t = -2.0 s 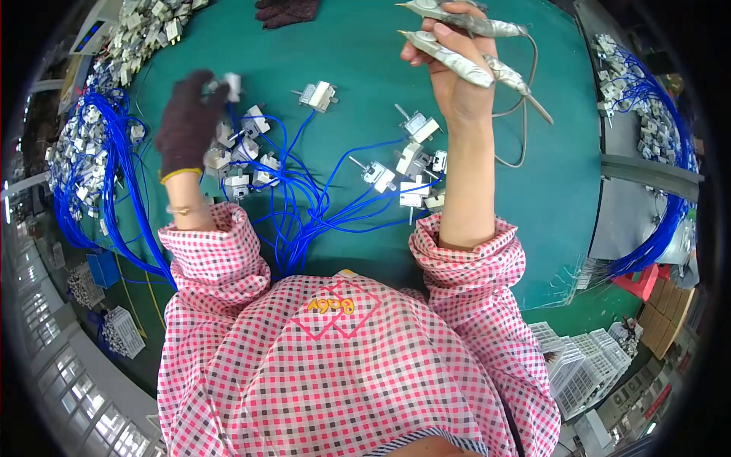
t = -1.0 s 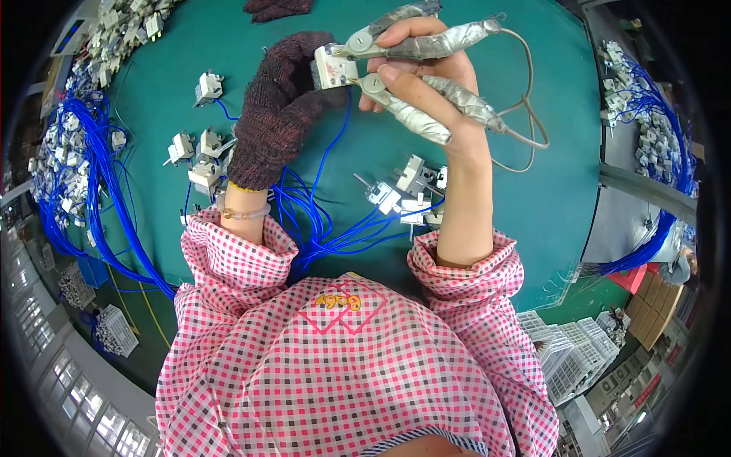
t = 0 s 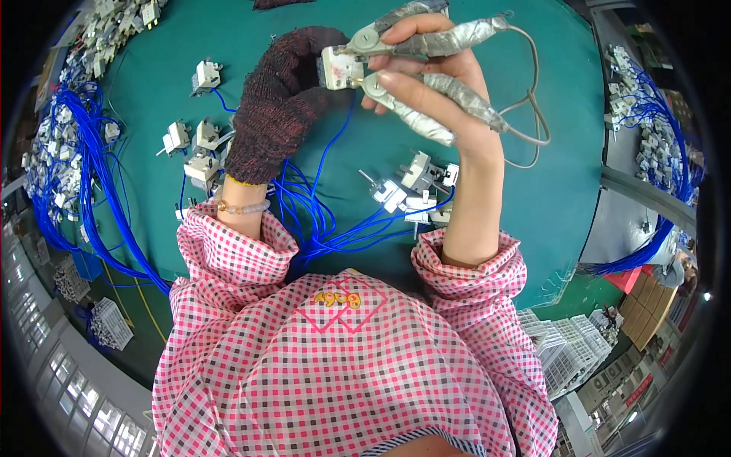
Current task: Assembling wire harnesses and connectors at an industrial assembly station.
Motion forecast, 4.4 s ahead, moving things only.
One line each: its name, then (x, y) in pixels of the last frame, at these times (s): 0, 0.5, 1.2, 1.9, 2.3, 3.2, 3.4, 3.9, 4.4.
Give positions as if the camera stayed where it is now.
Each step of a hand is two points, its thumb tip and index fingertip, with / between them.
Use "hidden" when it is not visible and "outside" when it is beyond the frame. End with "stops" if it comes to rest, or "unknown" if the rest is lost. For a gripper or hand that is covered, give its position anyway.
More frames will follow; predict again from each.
pair of taped test clips: (423, 73) (565, 101) (602, 138) (392, 78) (393, 83) (512, 83) (557, 108) (660, 250) (668, 285)
white thermostat with blue lead: (342, 67) (244, 75) (269, 73) stops
white thermostat with blue lead: (451, 175) (451, 175) (452, 124) (310, 79) (315, 83) (177, 84) (214, 99) (215, 112) (215, 112)
white thermostat with blue lead: (441, 215) (441, 215) (441, 215) (441, 215) (441, 215) (441, 215) (441, 215) (441, 215) (421, 135)
left hand: (339, 99)/(333, 42) (244, 91)/(225, 59) (444, 154)/(467, 103) (320, 107)/(300, 45) (328, 109)/(305, 48) (197, 93)/(162, 63) (210, 107)/(197, 98) (376, 231)/(393, 219) (358, 216)/(361, 208)
right hand: (386, 81)/(392, 34) (564, 64)/(567, 27) (616, 122)/(622, 66) (344, 90)/(346, 47) (350, 103)/(351, 48) (494, 56)/(492, 9) (555, 76)/(552, 13) unknown

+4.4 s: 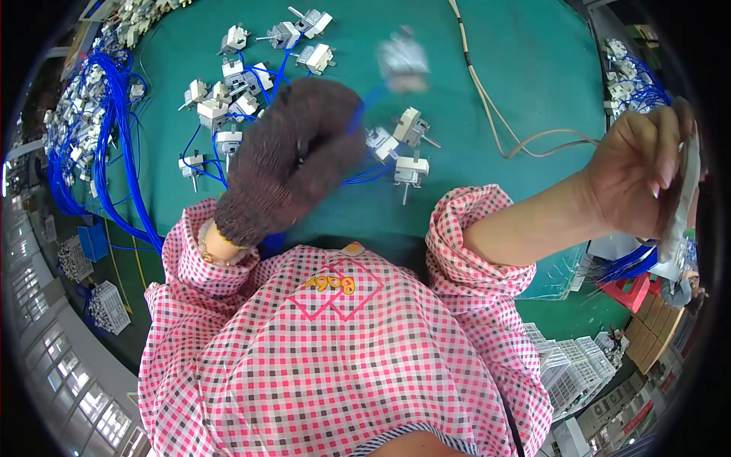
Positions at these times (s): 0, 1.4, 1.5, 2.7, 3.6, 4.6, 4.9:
pair of taped test clips: (682, 194) (351, 29) (352, 27) (362, 28) (427, 98) (390, 119) (389, 121)
white thermostat with blue lead: (403, 63) (287, 30) (289, 30) (304, 28) (286, 53) stops
white thermostat with blue lead: (382, 143) (382, 143) (382, 143) (382, 143) (354, 109) (327, 91) (325, 92)
left hand: (346, 139)/(350, 132) (248, 43)/(271, 31) (247, 44)/(270, 32) (274, 36)/(298, 14) (358, 136)/(363, 96) (342, 120)/(304, 79) (339, 121)/(304, 80)
right hand: (694, 222)/(691, 159) (311, 33)/(324, 4) (310, 32)/(325, 3) (337, 27)/outside (402, 92)/(414, 71) (365, 121)/(386, 82) (359, 125)/(384, 85)

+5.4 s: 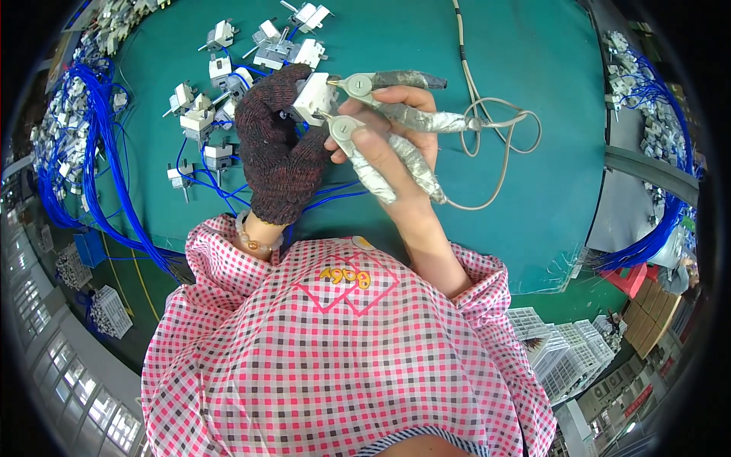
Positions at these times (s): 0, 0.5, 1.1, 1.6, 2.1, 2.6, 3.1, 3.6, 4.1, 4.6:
pair of taped test clips: (386, 127) (387, 131) (504, 109) (493, 104) (417, 98) (433, 100) (441, 97) (460, 98) (435, 116) (428, 115)
white thermostat with blue lead: (316, 98) (315, 102) (259, 90) (275, 100) stops
white thermostat with blue lead: (404, 135) (404, 135) (404, 135) (397, 128) (352, 95) (384, 140) (384, 133) (379, 117) (371, 103) (370, 102)
white thermostat with blue lead: (400, 177) (400, 177) (400, 177) (400, 177) (386, 145) (400, 175) stops
left hand: (332, 127)/(292, 85) (332, 129)/(292, 89) (275, 107)/(249, 76) (399, 146)/(401, 96) (341, 118)/(342, 78) (379, 146)/(395, 108) (371, 152)/(385, 106) (374, 144)/(381, 95) (369, 130)/(371, 79) (370, 127)/(372, 78)
right hand: (356, 134)/(382, 87) (353, 144)/(383, 89) (501, 96)/(505, 77) (483, 85)/(487, 68) (389, 89)/(405, 68) (408, 89)/(420, 74) (419, 79)/(439, 67) (439, 87)/(454, 71) (407, 115)/(413, 90) (396, 121)/(403, 94)

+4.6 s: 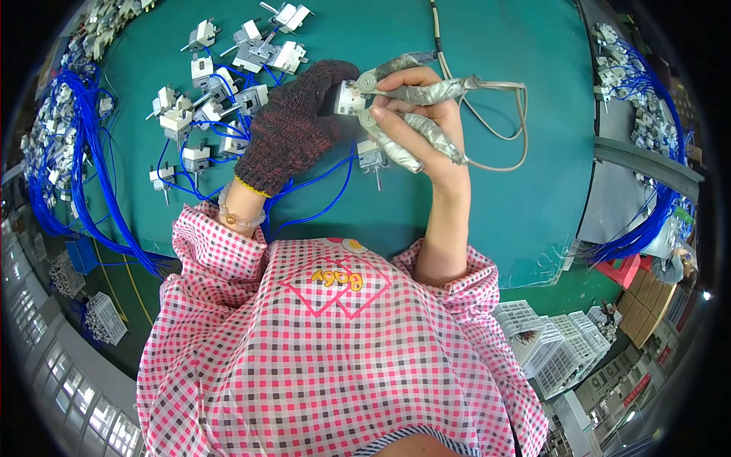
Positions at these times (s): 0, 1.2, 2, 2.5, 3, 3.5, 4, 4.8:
pair of taped test clips: (409, 109) (475, 88) (402, 101) (405, 103) (399, 103) (399, 101) (400, 101) (483, 164)
white thermostat with blue lead: (351, 98) (310, 86) stops
white thermostat with blue lead: (373, 154) hidden (321, 78) (325, 82) (325, 83) (327, 84) (328, 84) (376, 98)
bundle of blue thermostat leads: (271, 208) (271, 208) (271, 208) (271, 208) (271, 208) (271, 208) (271, 208) (259, 235)
left hand: (351, 123)/(352, 74) (367, 166)/(389, 126) (282, 64)/(315, 50) (290, 72)/(322, 53) (300, 79)/(322, 53) (299, 77)/(325, 53) (298, 81)/(323, 59) (227, 279)/(223, 258)
right hand: (376, 116)/(383, 88) (456, 73)/(462, 61) (385, 97)/(389, 68) (386, 100)/(389, 70) (380, 101)/(388, 71) (378, 101)/(391, 73) (378, 102)/(391, 74) (480, 148)/(483, 128)

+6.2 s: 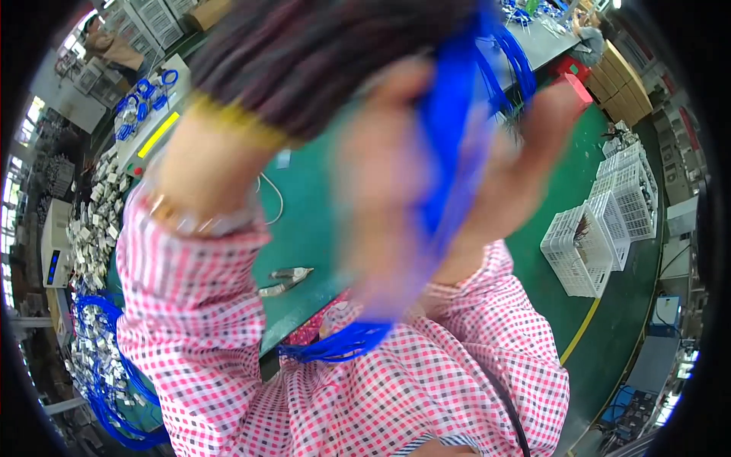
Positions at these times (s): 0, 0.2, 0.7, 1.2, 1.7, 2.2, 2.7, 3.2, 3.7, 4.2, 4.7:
bundle of blue thermostat leads: (448, 160) (539, 260) (628, 198) (532, 76) (481, 64) (447, 44) stops
bundle of blue thermostat leads: (128, 322) (128, 322) (128, 322) (128, 322) (128, 322) (115, 302) (119, 292) (117, 293) (110, 327) (117, 284) (117, 286)
left hand: (306, 35)/(359, 41) (502, 54)/(497, 66) (378, 168)/(398, 158) (319, 138)/(324, 140) (268, 169)/(268, 164) (134, 305)/(122, 311) (129, 285)/(133, 284) (89, 294)/(93, 283) (75, 296)/(84, 289) (136, 280)/(133, 278) (124, 278)/(123, 279)
right hand: (549, 86)/(359, 67) (605, 42)/(600, 59) (647, 72)/(637, 45) outside (388, 53)/(384, 39) (514, 99)/(517, 95) (332, 74)/(328, 65) (140, 281)/(131, 280) (228, 398)/(229, 397) (115, 312)/(117, 276) (92, 299)/(98, 296)

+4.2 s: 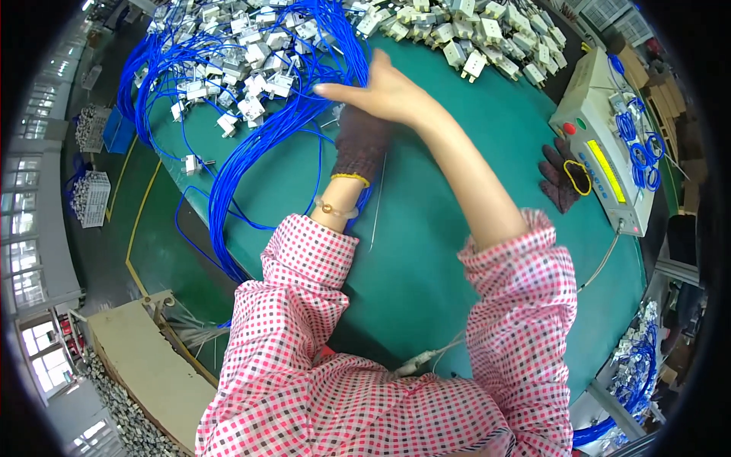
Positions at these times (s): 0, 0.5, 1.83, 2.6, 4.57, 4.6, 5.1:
bundle of blue thermostat leads: (354, 63) (349, 69) (507, 197) (495, 211) (524, 224) (523, 223) (527, 248)
left hand: (375, 103)/(374, 91) (386, 99)/(378, 88) (298, 165)/(307, 150) (433, 139)/(442, 122) (389, 98)/(392, 77) (384, 93)/(385, 68) (372, 79)/(381, 56)
right hand: (316, 92)/(371, 64) (305, 15)/(314, 24) (577, 119)/(564, 119) (553, 132)/(548, 149) (646, 130)/(597, 59) (647, 134)/(600, 64) (647, 169)/(609, 96)

